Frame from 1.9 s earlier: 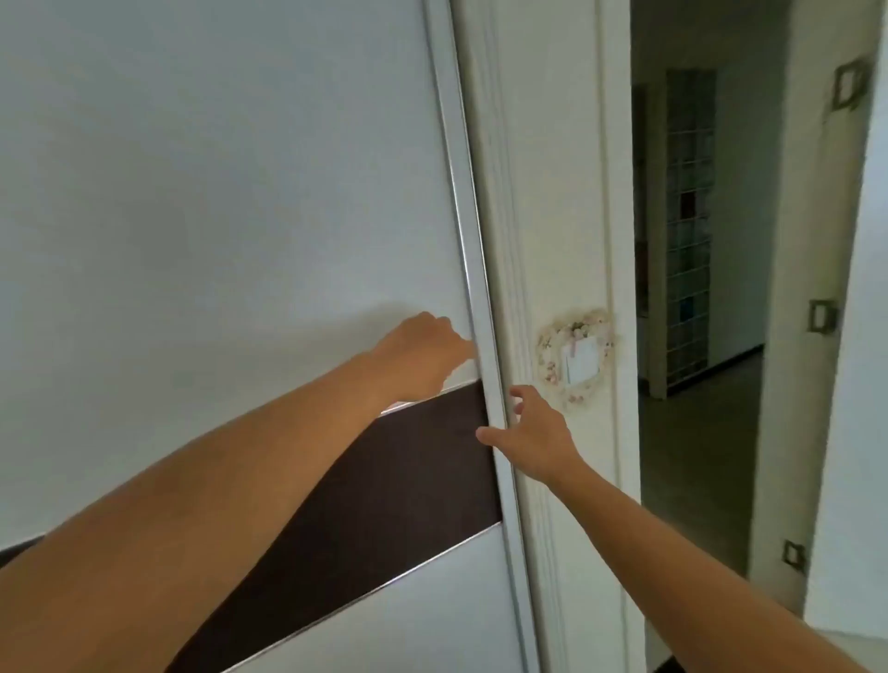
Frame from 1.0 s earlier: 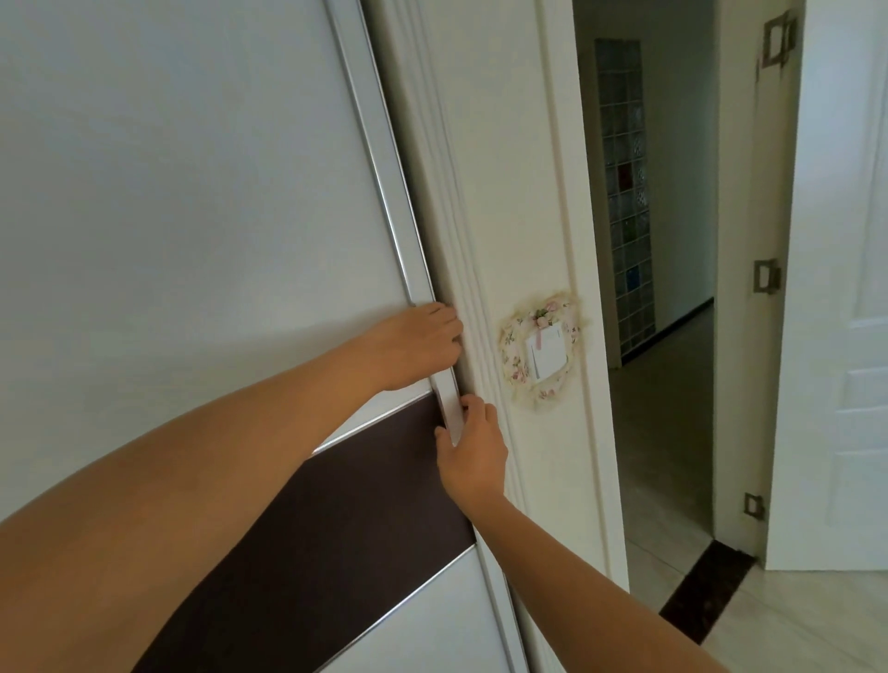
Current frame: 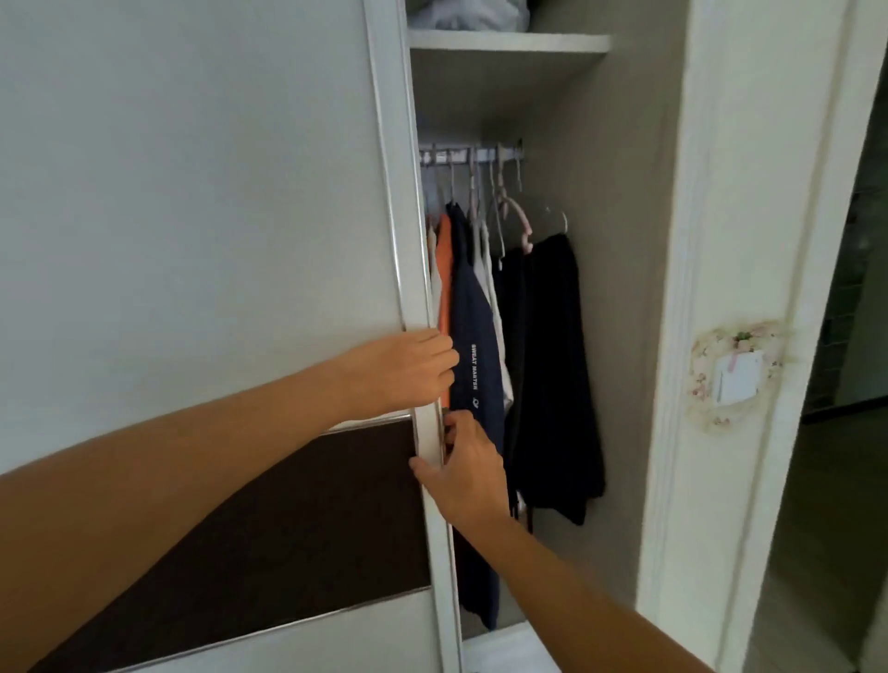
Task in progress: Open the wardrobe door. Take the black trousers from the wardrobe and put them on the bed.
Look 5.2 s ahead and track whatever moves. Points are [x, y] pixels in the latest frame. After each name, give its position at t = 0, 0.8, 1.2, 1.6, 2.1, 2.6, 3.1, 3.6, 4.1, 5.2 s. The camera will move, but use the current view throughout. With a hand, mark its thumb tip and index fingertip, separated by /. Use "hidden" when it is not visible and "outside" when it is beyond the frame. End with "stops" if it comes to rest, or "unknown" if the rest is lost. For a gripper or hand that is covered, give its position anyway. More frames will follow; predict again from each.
white sliding wardrobe door with brown stripe: [208, 333] outside outside outside outside stops
black trousers on a wire hanger: hidden [238, 442] [238, 442] [238, 442] [238, 442] [238, 442] [238, 442] [256, 388] [256, 385] [292, 380]
left hand: [418, 364]/[424, 372] [123, 427]/[148, 424] [38, 437]/[70, 439] [10, 442]/[55, 439] [86, 444]/[97, 437] [224, 393]/[215, 376] [233, 301]/[239, 298] [207, 265]/[213, 252] [207, 256]/[204, 247] [261, 244]/[247, 226]
right hand: [412, 455]/[439, 422] [164, 494]/[190, 472] [95, 507]/[129, 487] [81, 505]/[117, 488] [130, 483]/[157, 465] [222, 409]/[246, 392] [263, 294]/[254, 289] [214, 251]/[226, 256] [247, 251]/[249, 253] [346, 199]/[347, 228]

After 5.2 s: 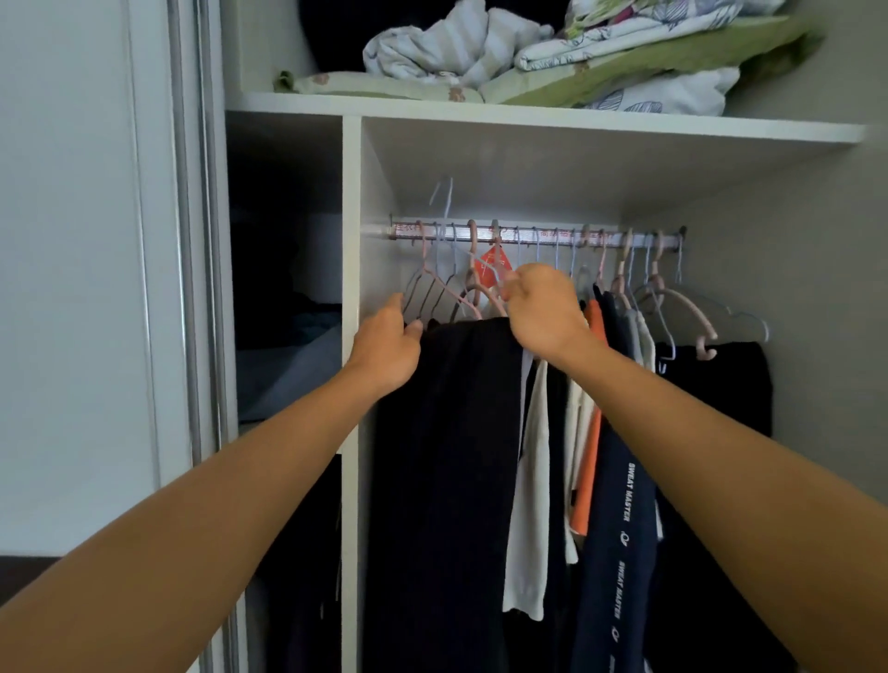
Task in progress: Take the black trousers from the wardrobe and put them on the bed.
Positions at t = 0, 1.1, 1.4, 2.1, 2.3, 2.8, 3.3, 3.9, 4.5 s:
black trousers on a wire hanger: [441, 493] outside outside hidden hidden hidden hidden hidden hidden
left hand: [416, 317]/[402, 295] [555, 349]/[552, 382] [749, 394]/[731, 453] unknown
right hand: [520, 281]/[518, 313] outside unknown

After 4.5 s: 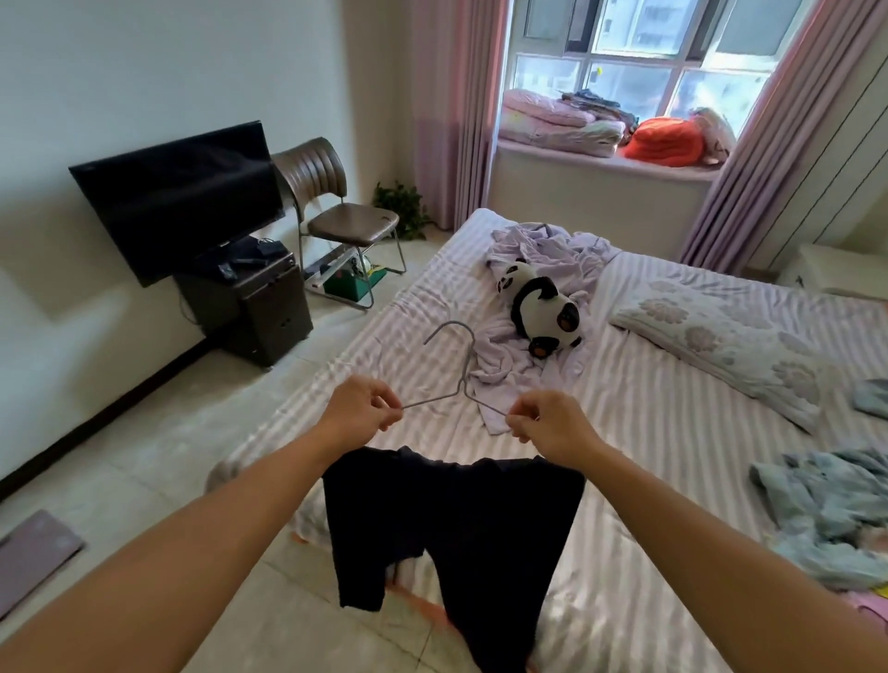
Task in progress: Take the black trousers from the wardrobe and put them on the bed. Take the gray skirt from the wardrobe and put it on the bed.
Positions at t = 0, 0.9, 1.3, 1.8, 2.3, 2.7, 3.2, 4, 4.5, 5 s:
black trousers on a wire hanger: [455, 527] [463, 414] [462, 421] [464, 437] [454, 444] [454, 444] [454, 444] hidden hidden hidden
left hand: [399, 416]/[398, 417] [430, 349]/[440, 345] [442, 377]/[447, 363] [435, 401]/[444, 382] [461, 358]/[461, 346] [464, 328]/[460, 310] [380, 347]/[360, 308] unknown
right hand: [511, 419]/[513, 429] [502, 351]/[500, 353] [499, 362]/[497, 366] [481, 387]/[490, 376] [478, 362]/[486, 349] [480, 331]/[483, 313] [420, 332]/[413, 294] unknown

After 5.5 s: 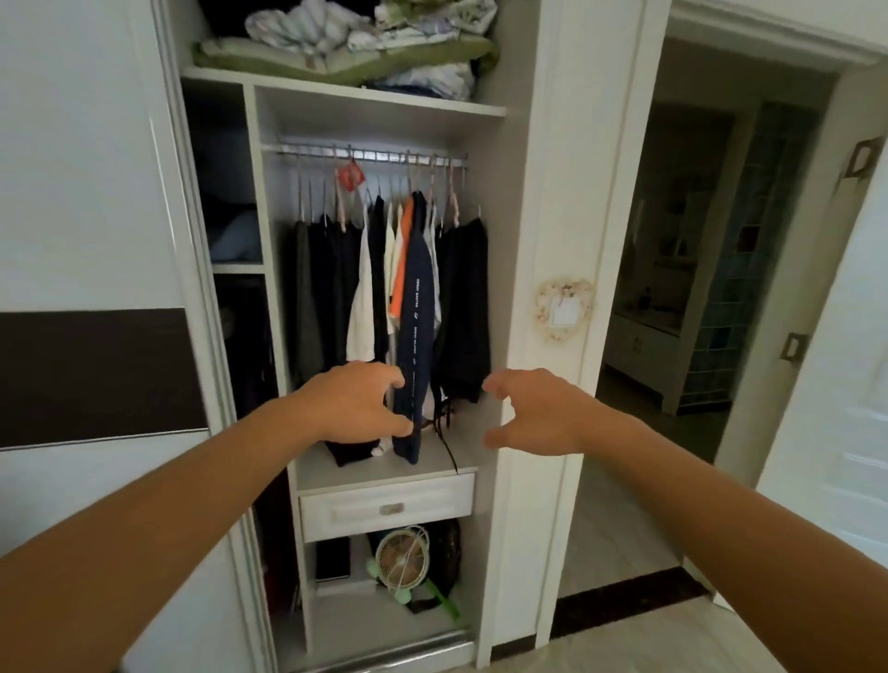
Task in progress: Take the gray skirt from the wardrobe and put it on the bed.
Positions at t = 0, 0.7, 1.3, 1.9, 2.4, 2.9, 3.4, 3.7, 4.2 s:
gray skirt on a pink hanger: [307, 305] [307, 305] [307, 305] [311, 310] [319, 304] [325, 295] [328, 293] [344, 311] [385, 350]
left hand: [417, 426]/[408, 383] [315, 299]/[302, 281] [282, 244]/[279, 239] [298, 239]/[293, 238] [301, 236]/[298, 228] [298, 226]/[293, 216] [288, 219]/[287, 217] [304, 219]/[299, 220] [340, 231]/[336, 205]
right hand: [480, 432]/[480, 382] [349, 306]/[351, 285] [299, 214]/[305, 216] [304, 202]/[305, 191] [316, 182]/[315, 185] [329, 172]/[326, 172] [335, 179]/[336, 189] [355, 188]/[363, 203] [416, 229]/[427, 238]

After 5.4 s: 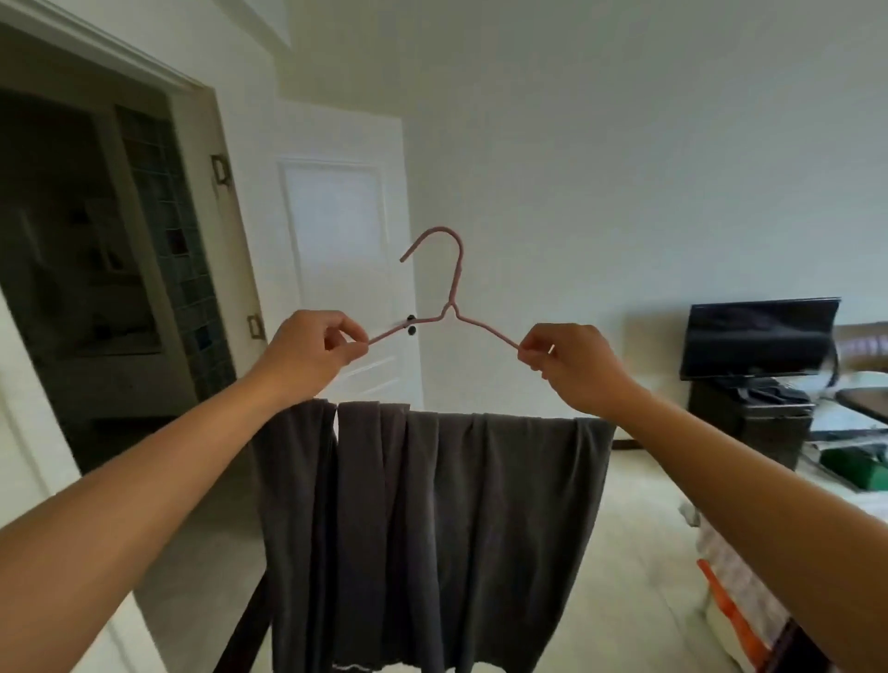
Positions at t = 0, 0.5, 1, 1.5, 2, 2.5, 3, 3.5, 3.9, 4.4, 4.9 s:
gray skirt on a pink hanger: [430, 534] [615, 496] [792, 543] outside outside outside outside outside outside stops
left hand: [368, 343]/[370, 341] [605, 354]/[605, 354] [788, 410]/[786, 411] outside/[887, 475] outside outside outside outside outside outside [852, 393]/[841, 367]
right hand: [526, 351]/[520, 361] [737, 374]/[735, 379] outside outside outside outside outside outside outside outside [887, 395]/outside

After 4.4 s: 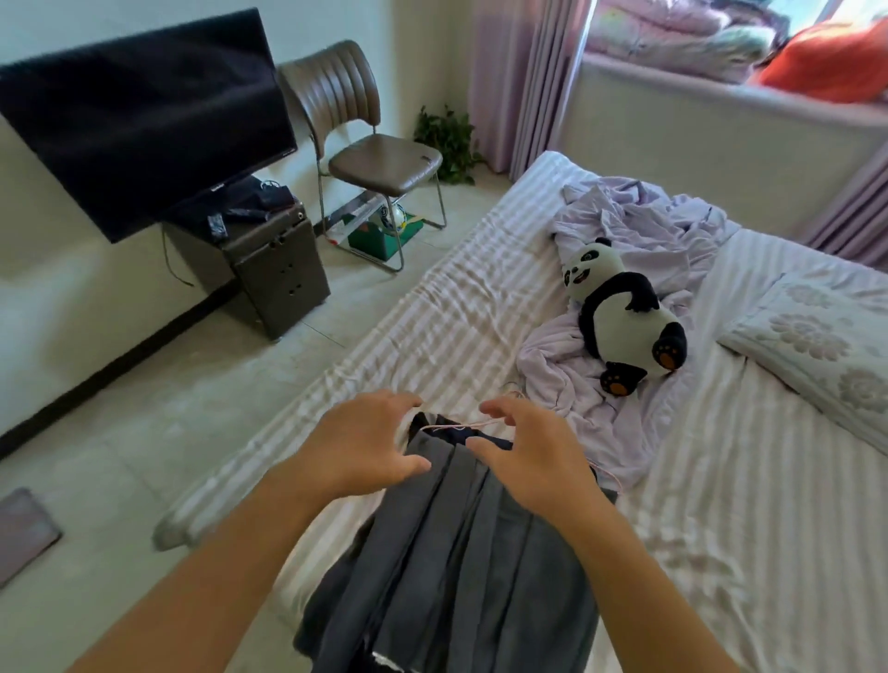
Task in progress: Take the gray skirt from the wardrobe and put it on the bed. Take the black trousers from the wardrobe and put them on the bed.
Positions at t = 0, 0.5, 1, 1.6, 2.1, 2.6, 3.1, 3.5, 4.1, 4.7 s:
left hand: [434, 460]/[426, 394] outside unknown
right hand: [468, 433]/[478, 397] outside unknown

